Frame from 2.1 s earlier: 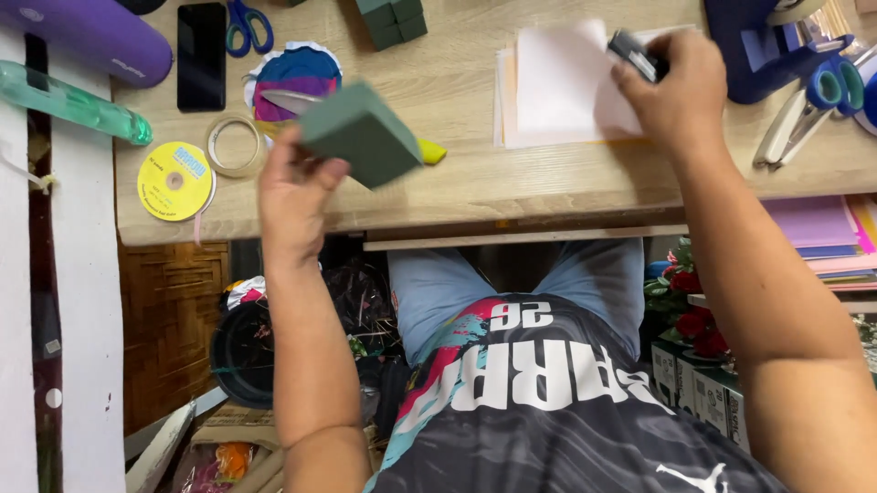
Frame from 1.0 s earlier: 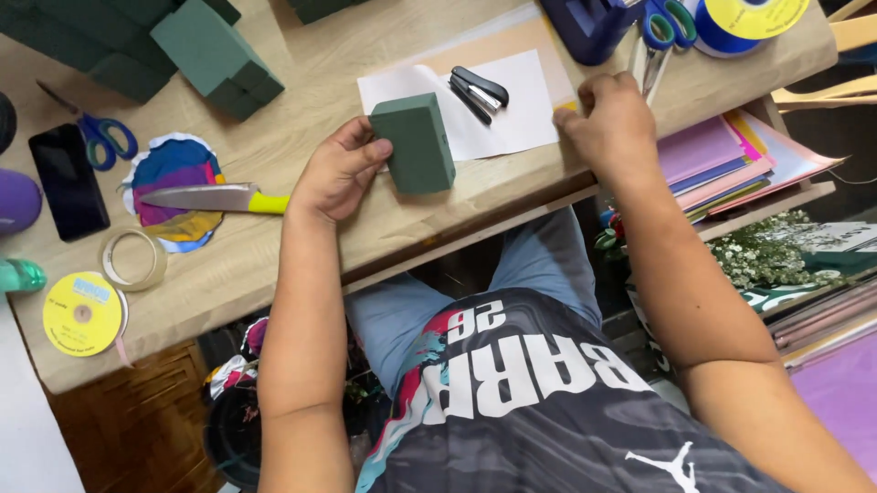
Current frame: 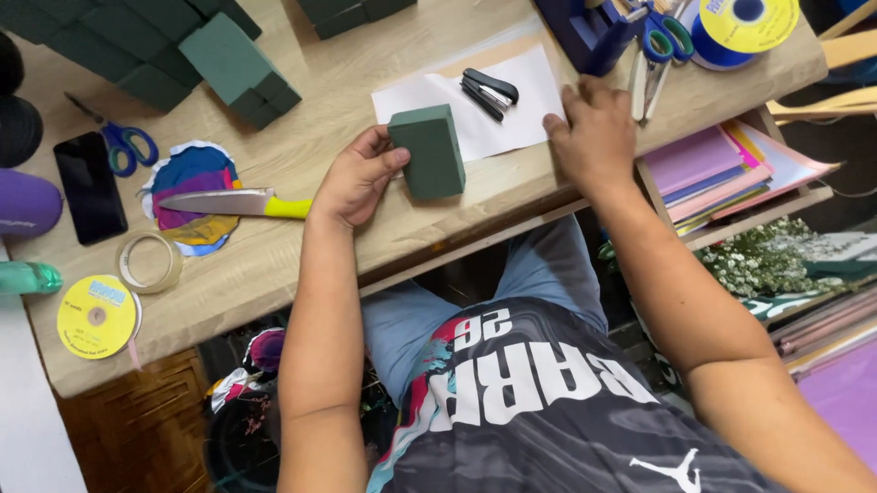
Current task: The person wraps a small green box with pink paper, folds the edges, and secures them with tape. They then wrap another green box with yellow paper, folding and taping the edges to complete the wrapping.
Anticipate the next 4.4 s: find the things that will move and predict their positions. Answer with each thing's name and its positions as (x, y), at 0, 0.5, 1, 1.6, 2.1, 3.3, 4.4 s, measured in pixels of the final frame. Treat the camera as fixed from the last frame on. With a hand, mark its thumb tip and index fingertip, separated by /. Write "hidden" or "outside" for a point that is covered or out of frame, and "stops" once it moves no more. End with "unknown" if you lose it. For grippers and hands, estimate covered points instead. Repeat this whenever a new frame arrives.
yellow paper sheet with tan back: hidden hidden hidden (546, 97) (559, 64) (564, 107) (535, 76)
right hand: (550, 114)/(564, 93) (558, 107)/(559, 88) (542, 111)/(557, 83) (534, 103)/(551, 59) (544, 75)/(551, 93) (571, 98)/(575, 78) (549, 99)/(544, 88)

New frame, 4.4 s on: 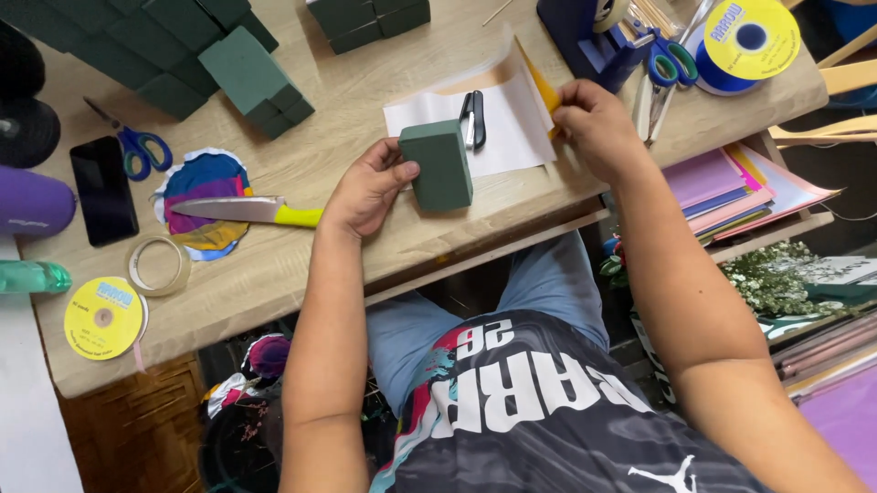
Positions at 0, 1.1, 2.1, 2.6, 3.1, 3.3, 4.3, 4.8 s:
green foam block: (437, 166) (433, 152) (434, 152) (428, 149) (403, 156) (387, 169) (418, 236) (423, 264)
yellow paper sheet with tan back: (544, 96) hidden hidden hidden (537, 73) (507, 91) (492, 275) (486, 289)
left hand: (414, 169)/(413, 145) (414, 162)/(405, 133) (425, 160)/(410, 130) (419, 158)/(404, 128) (385, 164)/(373, 142) (373, 169)/(366, 149) (396, 260)/(390, 209) (408, 279)/(418, 231)
right hand: (556, 118)/(552, 107) (572, 87)/(562, 73) unknown

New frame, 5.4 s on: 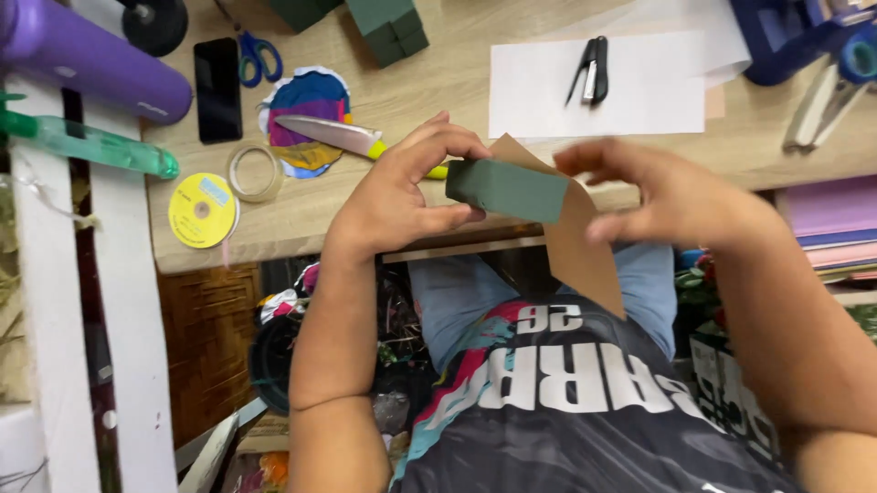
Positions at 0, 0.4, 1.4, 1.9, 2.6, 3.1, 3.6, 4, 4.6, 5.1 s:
green foam block: (507, 190) (508, 196) (520, 206) (519, 202) (489, 168) (485, 158) (467, 131) (477, 131) (500, 125) (526, 125)
yellow paper sheet with tan back: (575, 236) (605, 258) (613, 266) (610, 261) (573, 207) (576, 201) (580, 153) (612, 168) (623, 206) (606, 228)
left hand: (477, 210)/(486, 158) (476, 214)/(487, 162) (489, 216)/(501, 160) (488, 214)/(495, 163) (463, 182)/(455, 133) (459, 161)/(450, 118) (444, 116)/(438, 101) (449, 124)/(443, 96) (481, 139)/(457, 95) (520, 157)/(475, 114)
right hand: (592, 226)/(557, 159) (600, 204)/(565, 178) (604, 211)/(562, 198) (604, 207)/(568, 189) (597, 201)/(604, 197) (609, 203)/(624, 197) (670, 133)/(663, 123) (709, 153)/(709, 144) (696, 214)/(685, 192) (652, 240)/(645, 224)

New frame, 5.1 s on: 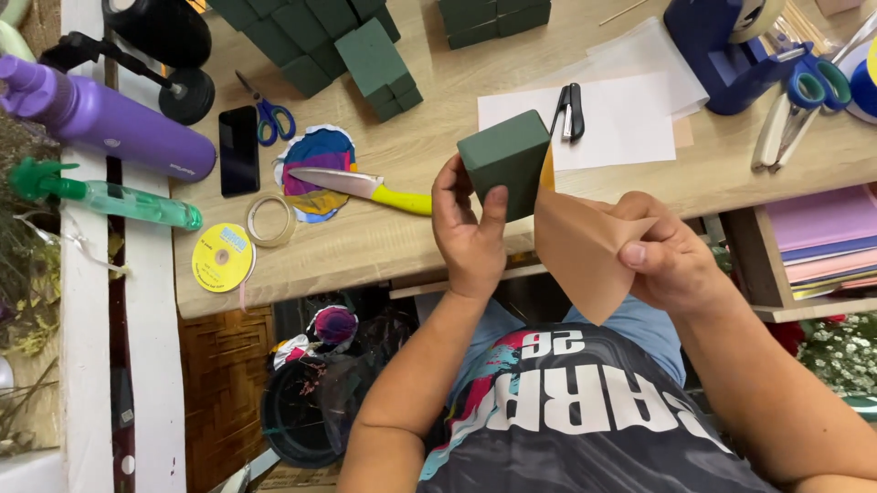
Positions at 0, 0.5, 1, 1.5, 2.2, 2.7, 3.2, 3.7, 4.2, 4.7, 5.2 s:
green foam block: (506, 163) (520, 161) (524, 175) (531, 223) (560, 227) (576, 247) (572, 242) (576, 255) (580, 298) (574, 344) (571, 343)
yellow paper sheet with tan back: (582, 246) (571, 235) (585, 239) (582, 240) (566, 226) (582, 247) (576, 239) (579, 251) (585, 294) (577, 340) (574, 339)
left hand: (503, 190)/(461, 156) (534, 208)/(476, 177) (516, 218)/(508, 205) (536, 245)/(535, 168) (537, 233)/(538, 195) (545, 227)/(549, 209) (530, 219)/(534, 200) (533, 231)/(540, 214) (536, 273)/(546, 259) (526, 316)/(538, 312) (528, 322)/(533, 327)
right hand: (621, 254)/(614, 240) (600, 259)/(597, 253) (586, 243)/(589, 233) (582, 249)/(573, 242) (593, 245)/(573, 196) (587, 221)/(576, 209) (591, 228)/(584, 197) (597, 226)/(587, 206) (601, 268)/(589, 253) (606, 321)/(582, 307) (617, 346)/(586, 325)

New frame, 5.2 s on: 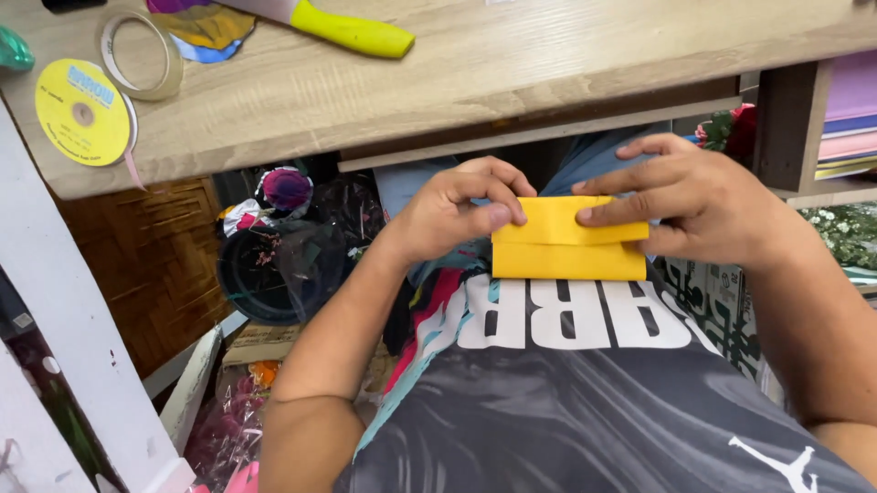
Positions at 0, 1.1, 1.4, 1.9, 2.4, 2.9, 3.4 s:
green foam block: (565, 242) (546, 163) (548, 157) (550, 156) (548, 155) (538, 161) (532, 158)
yellow paper sheet with tan back: (569, 238) (576, 152) (579, 157) (558, 156) stops
left hand: (514, 216)/(520, 223) (554, 200)/(543, 125) (457, 141)/(511, 76) (535, 163)/(527, 114) (529, 172)/(520, 112) (538, 178)/(534, 118) (541, 175)/(535, 131)
right hand: (619, 246)/(586, 221) (581, 182)/(562, 118) (591, 188)/(572, 120) (572, 178)/(560, 105) (558, 168)/(558, 123) (544, 173)/(549, 128) (525, 168)/(574, 133)

